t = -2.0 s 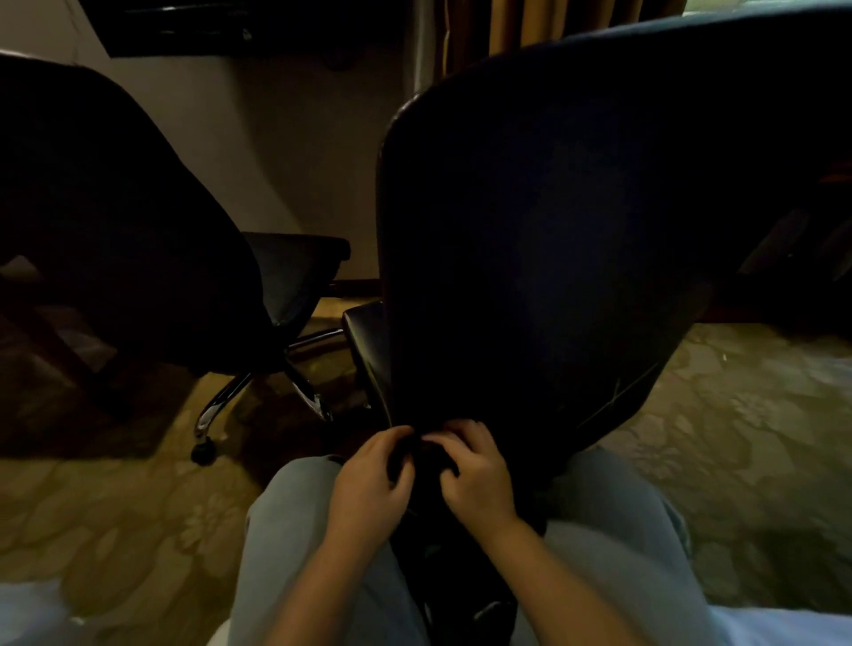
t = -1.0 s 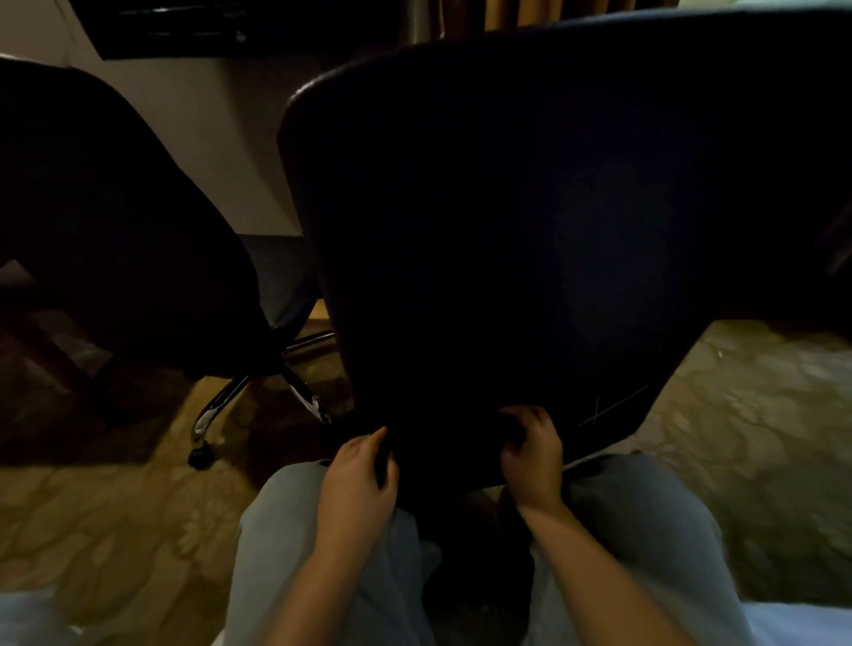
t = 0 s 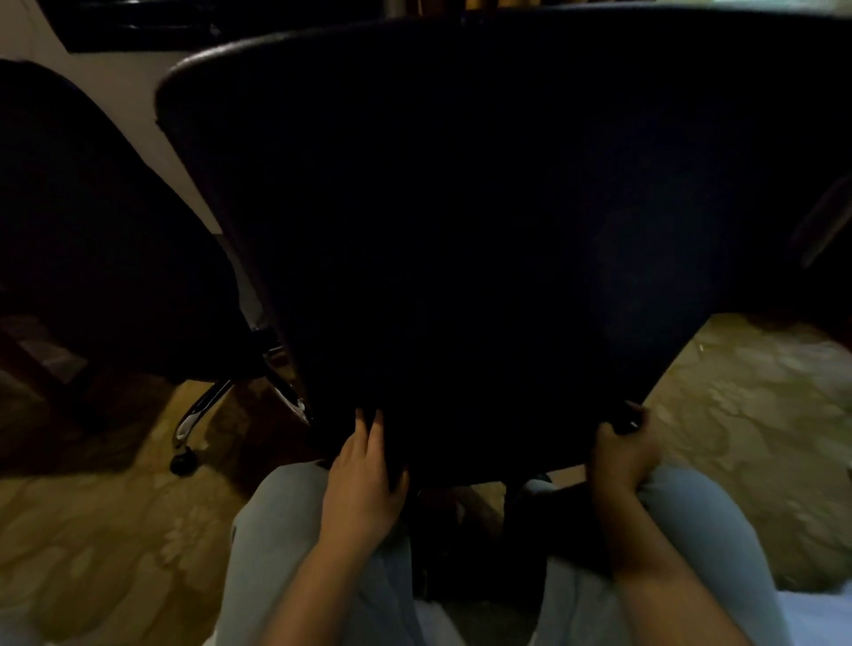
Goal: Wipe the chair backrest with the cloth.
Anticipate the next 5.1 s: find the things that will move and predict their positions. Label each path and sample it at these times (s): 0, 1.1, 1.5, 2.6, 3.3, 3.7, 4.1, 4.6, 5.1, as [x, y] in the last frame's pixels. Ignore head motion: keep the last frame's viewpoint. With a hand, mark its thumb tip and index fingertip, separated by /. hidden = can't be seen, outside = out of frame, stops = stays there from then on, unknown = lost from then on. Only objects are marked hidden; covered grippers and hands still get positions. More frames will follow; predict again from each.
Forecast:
dark cloth: [623, 420] [628, 417] [589, 435] [618, 430] [626, 436] [613, 436] [574, 439] [623, 436] [557, 436]
left hand: [409, 463]/[379, 400] [445, 462]/[418, 403] [428, 447]/[392, 392] [452, 467]/[433, 412] [448, 465]/[431, 411] [456, 467]/[442, 413] [456, 469]/[442, 414] [453, 469]/[439, 413] [448, 468]/[434, 413]
right hand: [607, 423]/[618, 402] [610, 423]/[616, 405] [578, 445]/[577, 421] [615, 440]/[617, 419] [607, 434]/[618, 425] [597, 438]/[606, 425] [560, 443]/[564, 430] [606, 436]/[613, 426] [545, 441]/[548, 425]

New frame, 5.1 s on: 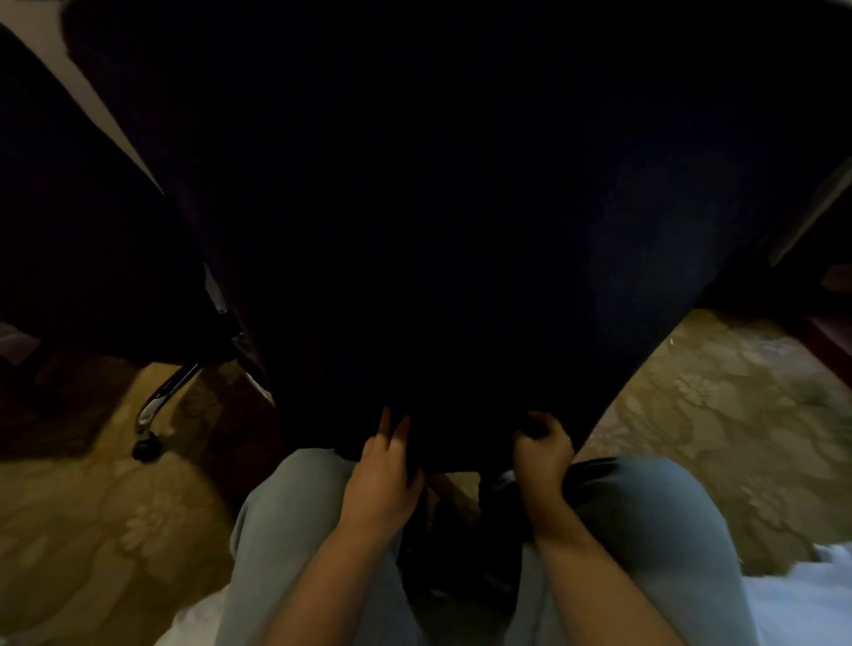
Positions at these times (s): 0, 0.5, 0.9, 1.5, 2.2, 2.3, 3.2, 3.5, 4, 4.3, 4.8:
black leather swivel chair: [446, 240] [449, 244] [451, 239] [451, 239] [453, 244] [454, 243] [453, 241] [455, 246] [468, 250] [497, 252] [509, 262]
dark cloth: [531, 426] [509, 433] [585, 425] [543, 418] [575, 411] [599, 411] [484, 422] [533, 414] [470, 433] [539, 417] [499, 431]
left hand: [420, 458]/[408, 402] [412, 457]/[395, 402] [413, 460]/[394, 403] [402, 460]/[385, 403] [397, 458]/[380, 400] [390, 457]/[370, 398] [304, 400]/[269, 364] [302, 394]/[268, 359] [321, 411]/[306, 397] [350, 421]/[337, 418] [366, 432]/[358, 428]
right hand: [519, 431]/[523, 416] [497, 438]/[499, 425] [568, 424]/[578, 412] [529, 422]/[534, 404] [560, 414]/[568, 394] [581, 408]/[593, 396] [473, 431]/[475, 409] [520, 420]/[525, 400] [461, 443]/[461, 424] [524, 423]/[532, 407] [484, 439]/[480, 421]

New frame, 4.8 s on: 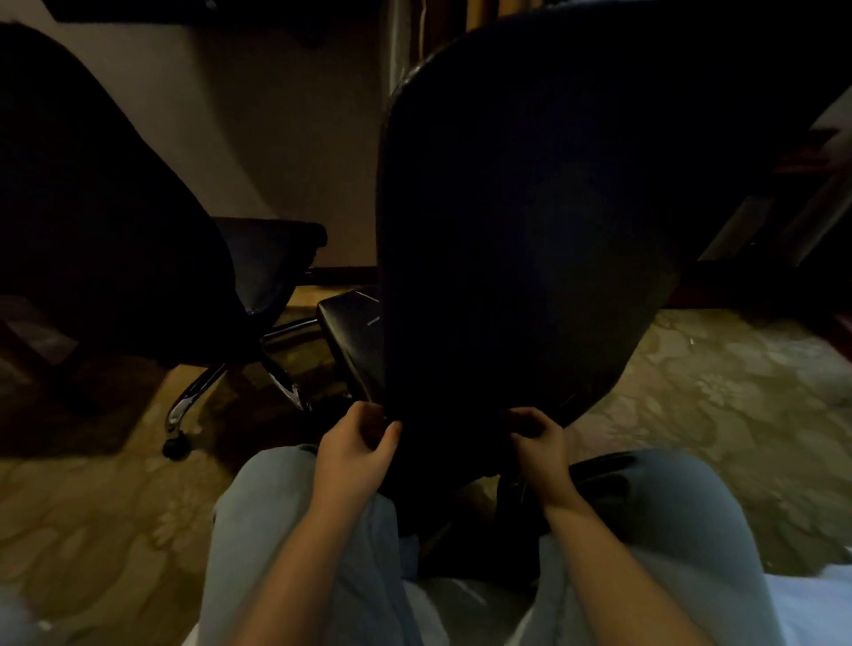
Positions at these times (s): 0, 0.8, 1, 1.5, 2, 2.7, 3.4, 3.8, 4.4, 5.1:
dark cloth: [523, 425] [525, 420] [509, 424] [498, 423] [425, 454] [423, 480] [435, 481] [445, 460] [469, 439] [502, 427]
left hand: [395, 424]/[388, 420] [390, 439]/[397, 415] [391, 438]/[399, 415] [388, 437]/[393, 413] [386, 438]/[393, 418] [387, 431]/[397, 418] [392, 437]/[392, 420] [408, 446]/[416, 439] [415, 448]/[414, 431] [413, 451]/[403, 423]
right hand: [508, 433]/[505, 416] [511, 427]/[512, 404] [496, 434]/[501, 413] [484, 433]/[484, 410] [425, 469]/[407, 439] [421, 474]/[409, 471] [433, 471]/[427, 457] [455, 461]/[441, 445] [458, 441]/[458, 422] [482, 434]/[488, 409]

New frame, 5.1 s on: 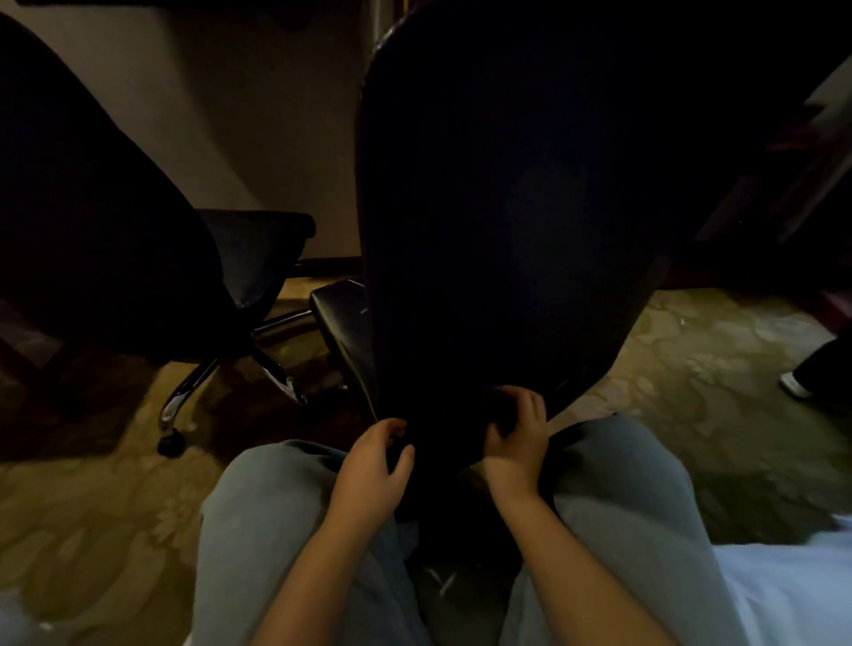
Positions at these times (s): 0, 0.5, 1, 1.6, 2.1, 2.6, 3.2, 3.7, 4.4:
black leather swivel chair: [519, 240] [506, 245] [493, 241] [490, 233] [484, 232] [480, 237] [470, 239] stops
dark cloth: [499, 412] [462, 432] [450, 451] [452, 448] [469, 427] [490, 421] [483, 420] [482, 437] [504, 435]
left hand: [411, 439]/[400, 412] [404, 442]/[391, 411] [393, 439]/[377, 407] [393, 439]/[368, 401] [393, 439]/[368, 401] [399, 444]/[370, 401] [389, 436]/[354, 387] [405, 434]/[371, 384] [402, 420]/[353, 377]
right hand: [479, 419]/[484, 394] [449, 438]/[449, 409] [460, 439]/[446, 443] [469, 439]/[455, 445] [470, 433]/[467, 404] [490, 433]/[485, 403] [483, 430]/[480, 406] [485, 442]/[479, 428] [513, 437]/[505, 429]

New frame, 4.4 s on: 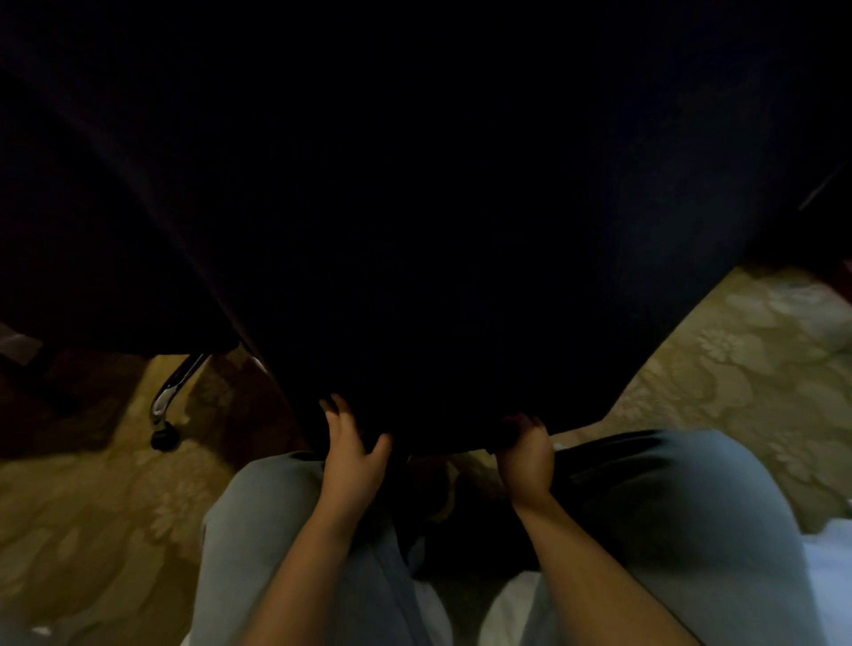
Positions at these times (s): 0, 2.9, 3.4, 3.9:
black leather swivel chair: [459, 220] [465, 235] [459, 242] [453, 234]
dark cloth: [503, 434] [534, 462] [497, 465] [528, 446]
left hand: [391, 425]/[336, 379] [478, 465]/[450, 407] [381, 435]/[353, 394] [300, 381]/[262, 351]
right hand: [512, 436]/[504, 427] [560, 458]/[554, 451] [480, 468]/[500, 454] [525, 450]/[532, 434]

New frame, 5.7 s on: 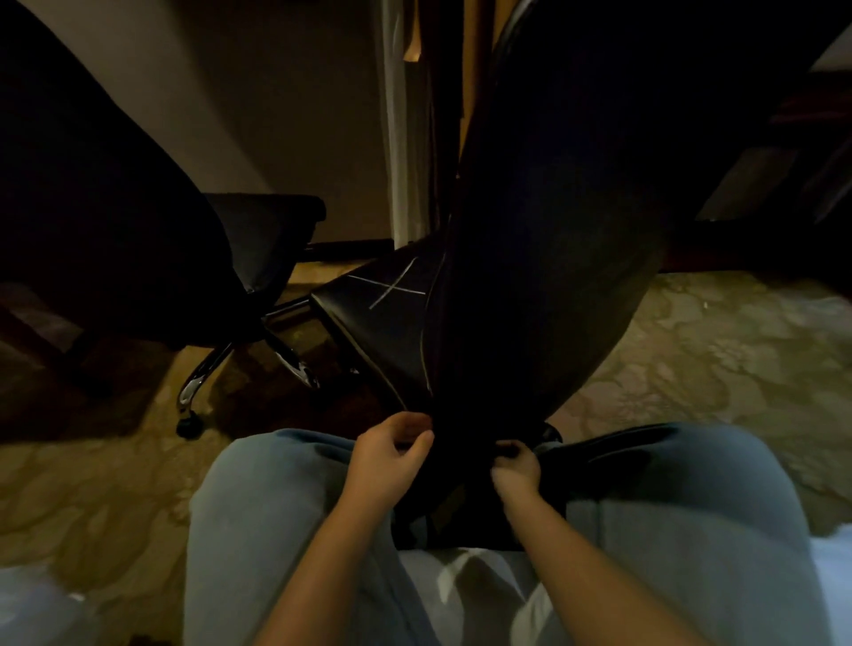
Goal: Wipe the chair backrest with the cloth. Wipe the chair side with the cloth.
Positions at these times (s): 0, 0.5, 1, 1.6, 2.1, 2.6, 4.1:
black leather swivel chair: [552, 233] [553, 239] [555, 244] [560, 257] [566, 268] [564, 265] [404, 248]
dark cloth: [502, 453] [459, 454] [461, 360] outside outside outside outside
left hand: [429, 431]/[431, 420] [426, 425]/[420, 418] [395, 389]/[404, 381] [406, 121]/[401, 59] [456, 34]/outside [329, 53]/outside outside
right hand: [504, 457]/[501, 452] [453, 470]/[444, 446] [469, 363]/[455, 332] outside outside outside outside

